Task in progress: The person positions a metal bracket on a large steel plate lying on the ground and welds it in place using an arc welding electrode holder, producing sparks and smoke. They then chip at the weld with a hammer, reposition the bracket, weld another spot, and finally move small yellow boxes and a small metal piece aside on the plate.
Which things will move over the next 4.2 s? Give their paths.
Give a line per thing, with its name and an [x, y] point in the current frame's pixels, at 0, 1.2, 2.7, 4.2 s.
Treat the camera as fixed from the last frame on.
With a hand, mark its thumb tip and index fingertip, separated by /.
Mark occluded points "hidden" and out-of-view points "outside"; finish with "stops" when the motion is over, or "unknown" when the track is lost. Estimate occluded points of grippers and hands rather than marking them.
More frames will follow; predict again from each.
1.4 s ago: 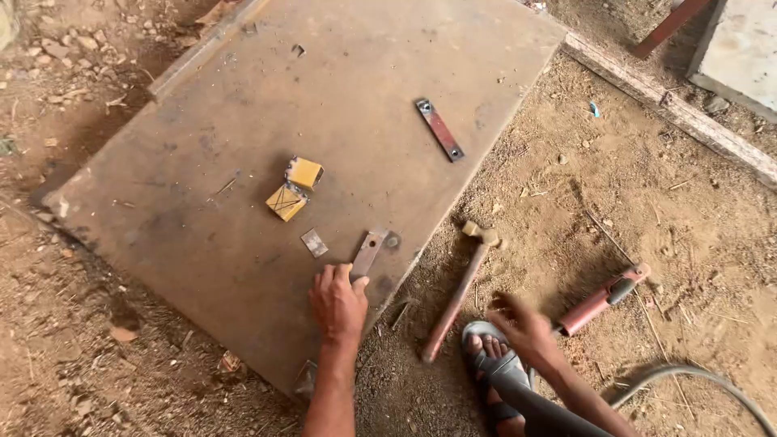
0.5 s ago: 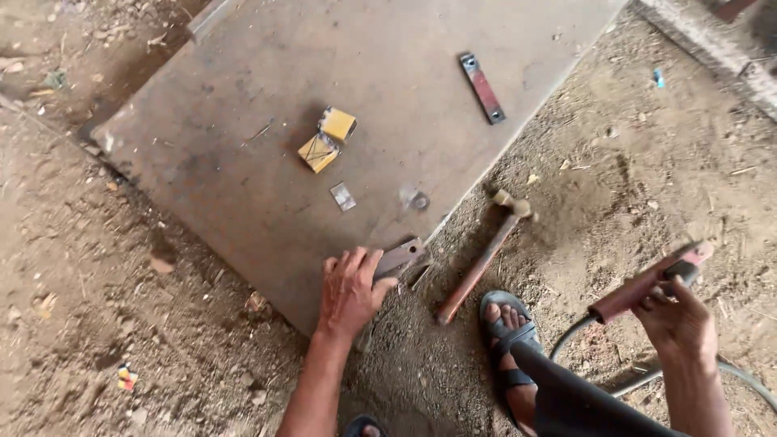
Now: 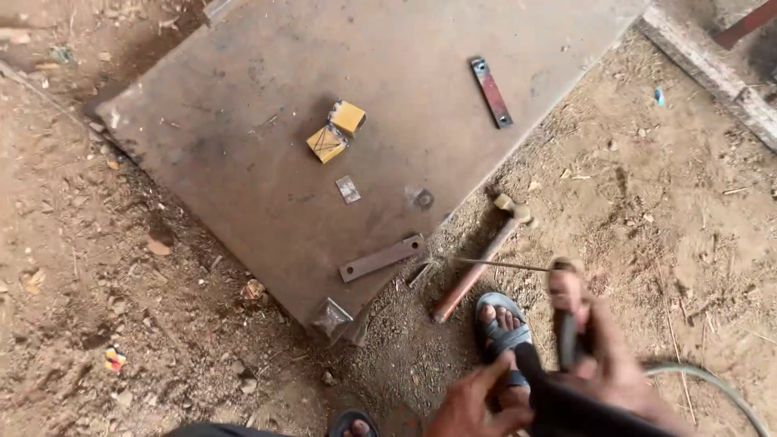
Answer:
red welding electrode holder: [567, 313] [507, 309] [507, 313] [500, 314]
left hand: [528, 420]/[506, 368] [523, 401]/[496, 342] [519, 406]/[499, 345] [516, 401]/[493, 346]
right hand: [555, 372]/[575, 297] [497, 360]/[526, 286] [496, 365]/[516, 289] [491, 365]/[509, 289]

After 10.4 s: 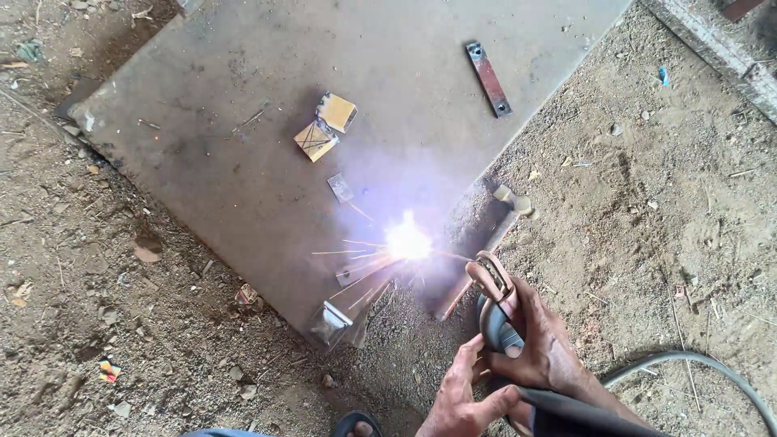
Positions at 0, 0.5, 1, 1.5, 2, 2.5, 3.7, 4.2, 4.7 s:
red welding electrode holder: [498, 300] [507, 300] [628, 268] [614, 275] [609, 255] stops
ball-peen hammer with wooden handle: [484, 249] [484, 249] [484, 249] [484, 249] [486, 254] [536, 282] [532, 266] [526, 263] [470, 282]
small metal pin: [415, 271] [415, 271] [415, 271] [413, 267] [407, 305] [412, 426] hidden hidden hidden
left hand: [516, 393]/[486, 334] [517, 388]/[488, 331] [471, 364]/[457, 334] [412, 282]/[404, 268] [407, 317]/[405, 306] [400, 384]/[398, 371] [398, 241]/[395, 237] [404, 241]/[400, 232] [377, 267]/[356, 240]
right hand: [490, 353]/[505, 270] [497, 347]/[522, 276] [634, 267]/[628, 250] [603, 270]/[621, 257] [449, 255]/[459, 245] [517, 299]/[539, 252] [530, 310]/[542, 266] [532, 314]/[541, 271] [502, 335]/[471, 282]

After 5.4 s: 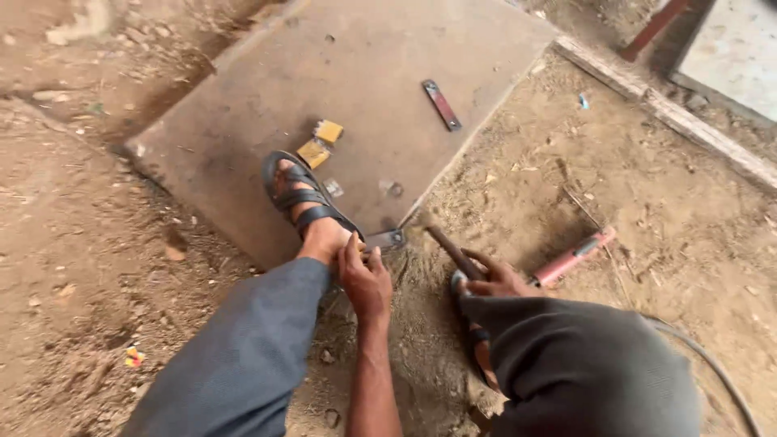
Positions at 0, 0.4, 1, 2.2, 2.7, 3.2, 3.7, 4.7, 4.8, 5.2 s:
brown flat metal bracket with two holes: [380, 240] [380, 240] [380, 240] [396, 236] [407, 244] [452, 252] [451, 263] [369, 219] [371, 213] [380, 213]
ball-peen hammer with wooden handle: [455, 254] [482, 252] [489, 261] [527, 234] stops
small metal pin: hidden hidden hidden hidden [424, 246] [467, 251] [462, 251] [452, 250] stops
left hand: [377, 250]/[357, 234] [379, 241]/[360, 230] [390, 277]/[386, 272] [383, 240]/[379, 230] [397, 251]/[389, 244] [444, 269]/[438, 275] [439, 270]/[455, 279] [387, 226]/[389, 226] [403, 225]/[405, 222] [368, 224]/[365, 210]
right hand: [466, 287]/[466, 257] [467, 296]/[462, 259] [488, 295]/[492, 265] [428, 253]/[421, 243] [426, 250]/[424, 246] [470, 245]/[468, 235] [502, 256]/[492, 261] [493, 275]/[487, 279] [492, 275]/[485, 280] [564, 253]/[566, 246]

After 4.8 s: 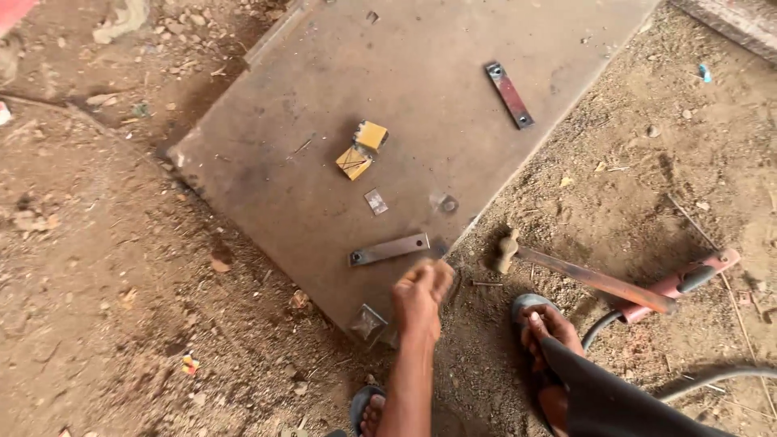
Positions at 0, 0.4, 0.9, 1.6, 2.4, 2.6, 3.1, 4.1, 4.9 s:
brown flat metal bracket with two holes: [388, 250] [400, 243] [426, 241] [426, 245] [407, 249] stops
red welding electrode holder: [679, 285] [679, 285] [673, 292] outside [534, 300] [535, 293] [531, 291] [526, 301] [529, 304]
left hand: [425, 267]/[429, 261] [388, 251]/[385, 234] [420, 254]/[416, 245] [418, 255]/[418, 241] [525, 360]/[504, 325] [532, 357]/[520, 318] [530, 357]/[516, 321] [528, 363]/[515, 325] [530, 366]/[519, 330]
right hand: [530, 315]/[523, 316] [626, 316]/[629, 305] [691, 278]/[677, 294] outside [520, 342]/[546, 269] [524, 343]/[543, 265] [512, 341]/[541, 267] [511, 348]/[535, 275] [518, 348]/[538, 278]

